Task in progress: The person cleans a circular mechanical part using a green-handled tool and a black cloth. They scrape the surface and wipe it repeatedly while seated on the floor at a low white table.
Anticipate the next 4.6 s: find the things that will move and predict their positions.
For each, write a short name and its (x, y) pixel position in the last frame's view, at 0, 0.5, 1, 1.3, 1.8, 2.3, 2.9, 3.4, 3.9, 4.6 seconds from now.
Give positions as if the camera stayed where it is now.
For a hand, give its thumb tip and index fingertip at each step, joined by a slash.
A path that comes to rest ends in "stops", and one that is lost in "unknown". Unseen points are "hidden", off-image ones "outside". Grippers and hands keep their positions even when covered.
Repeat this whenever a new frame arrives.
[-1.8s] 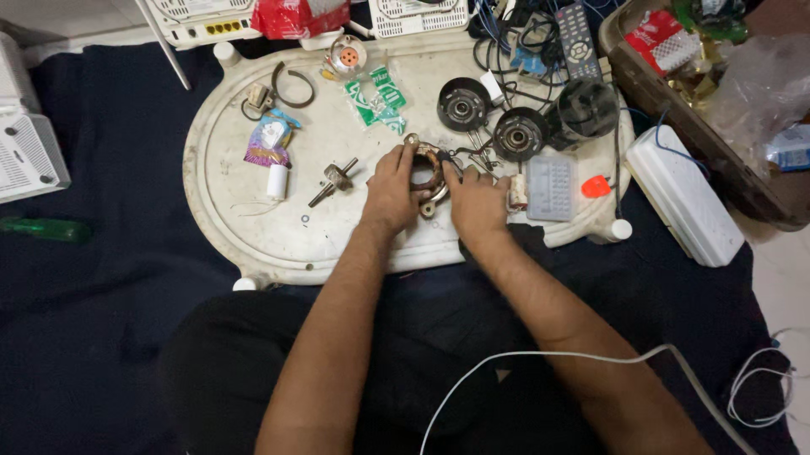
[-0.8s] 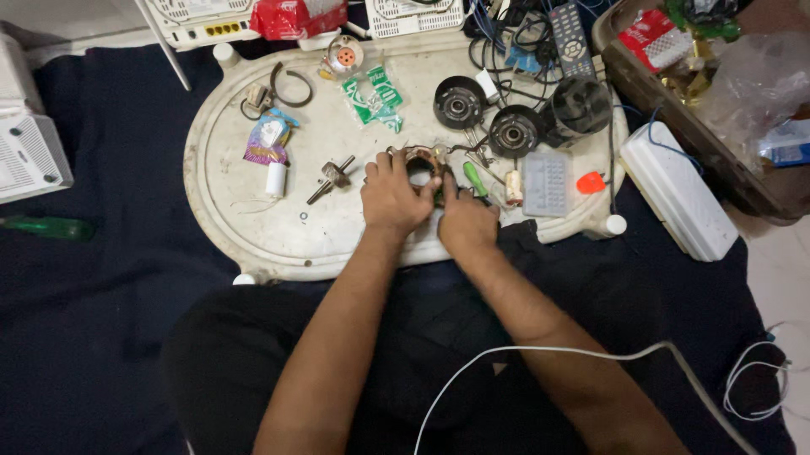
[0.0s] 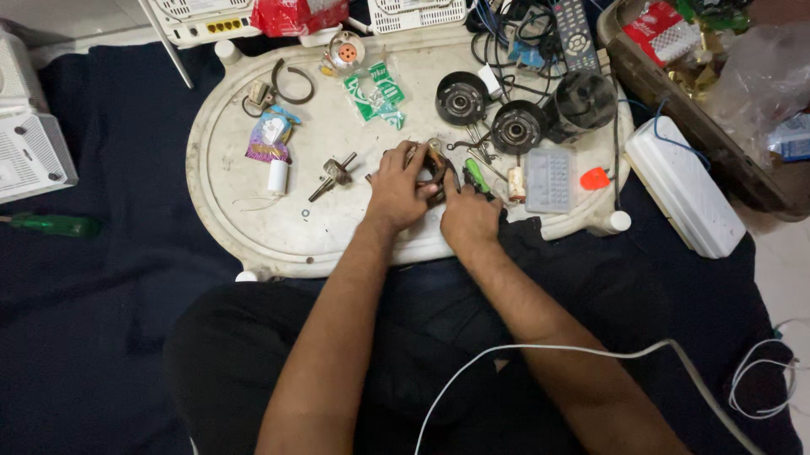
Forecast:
right hand: (453, 207)/(451, 172) (450, 204)/(452, 169) (449, 212)/(449, 185) (450, 207)/(450, 184) (452, 210)/(456, 167) (449, 232)/(456, 187) (458, 215)/(451, 183) (455, 216)/(450, 185) (450, 218)/(449, 190) (461, 208)/(450, 178)

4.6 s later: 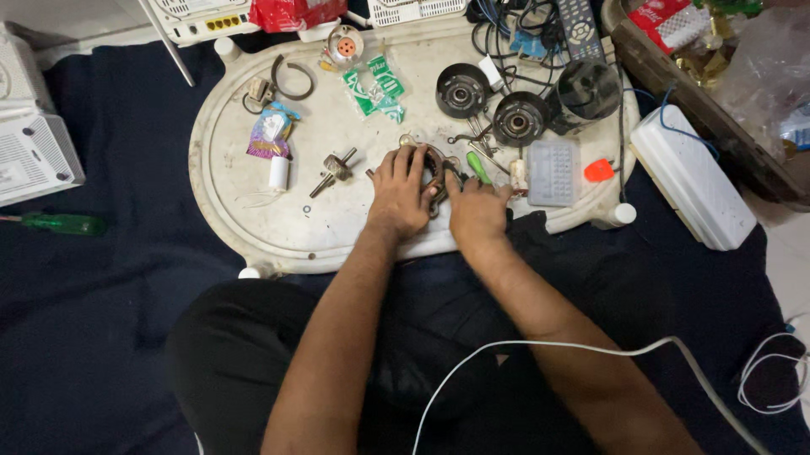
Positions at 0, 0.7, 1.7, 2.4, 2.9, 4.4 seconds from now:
black cloth: (518, 229) (478, 232) (517, 228) stops
left hand: (433, 193)/(420, 146) (432, 196)/(428, 150) (432, 197)/(428, 152) (430, 199)/(427, 154) (426, 162)/(392, 144) (424, 201)/(427, 146)
right hand: (462, 202)/(451, 173) (460, 169)/(463, 162) (461, 209)/(453, 185) (462, 209)/(454, 188) (462, 204)/(464, 167) (456, 205)/(443, 174)

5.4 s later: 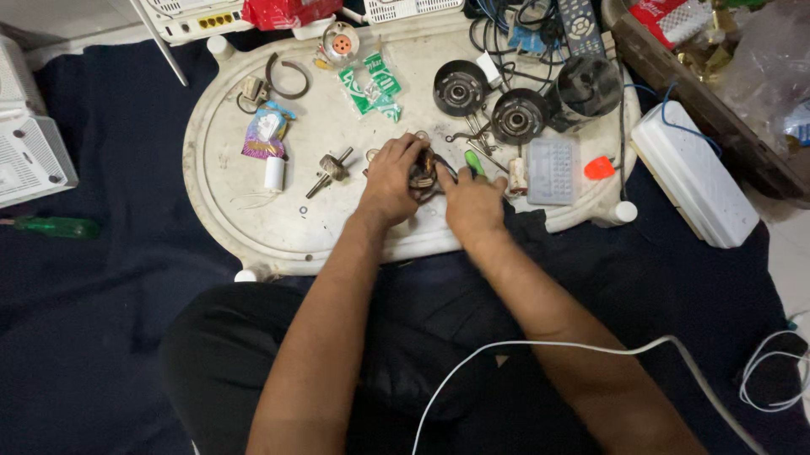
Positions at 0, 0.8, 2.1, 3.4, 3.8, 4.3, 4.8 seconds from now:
black cloth: (516, 226) (519, 228) (473, 233) stops
left hand: (419, 193)/(425, 142) (432, 180)/(434, 157) (429, 186)/(424, 141) (431, 198)/(432, 154) stops
right hand: (457, 196)/(442, 166) (458, 203)/(445, 172) (465, 170)/(449, 174) (452, 175)/(454, 170) (444, 168)/(453, 167) (445, 170)/(455, 171) (445, 178)/(450, 170)

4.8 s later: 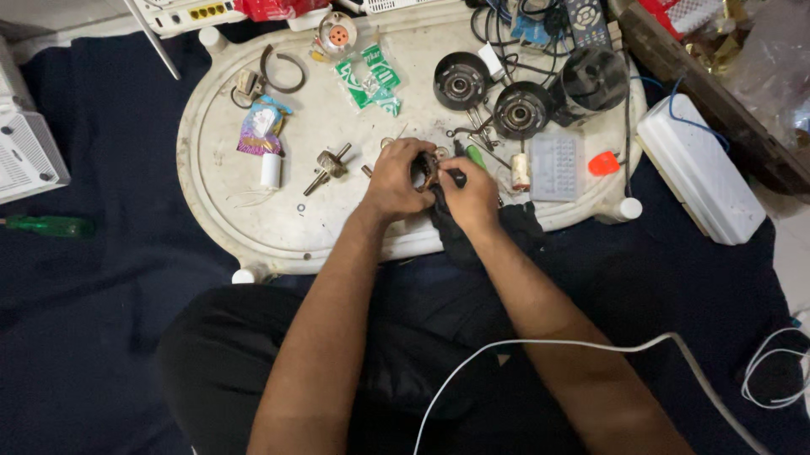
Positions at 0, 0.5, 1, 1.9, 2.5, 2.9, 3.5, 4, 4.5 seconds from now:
left hand: (429, 189)/(431, 148) (429, 190)/(432, 150) (429, 191)/(433, 150) (419, 167)/(418, 133) (402, 165)/(390, 150) (422, 182)/(406, 145) (422, 194)/(421, 144) (428, 199)/(432, 141) (431, 200)/(434, 141)
right hand: (442, 172)/(447, 163) (442, 170)/(448, 161) (441, 174)/(447, 169) (460, 168)/(459, 154) (431, 163)/(436, 151) (431, 165)/(441, 149) (428, 173)/(436, 159) (439, 166)/(463, 156) (440, 172)/(456, 165)

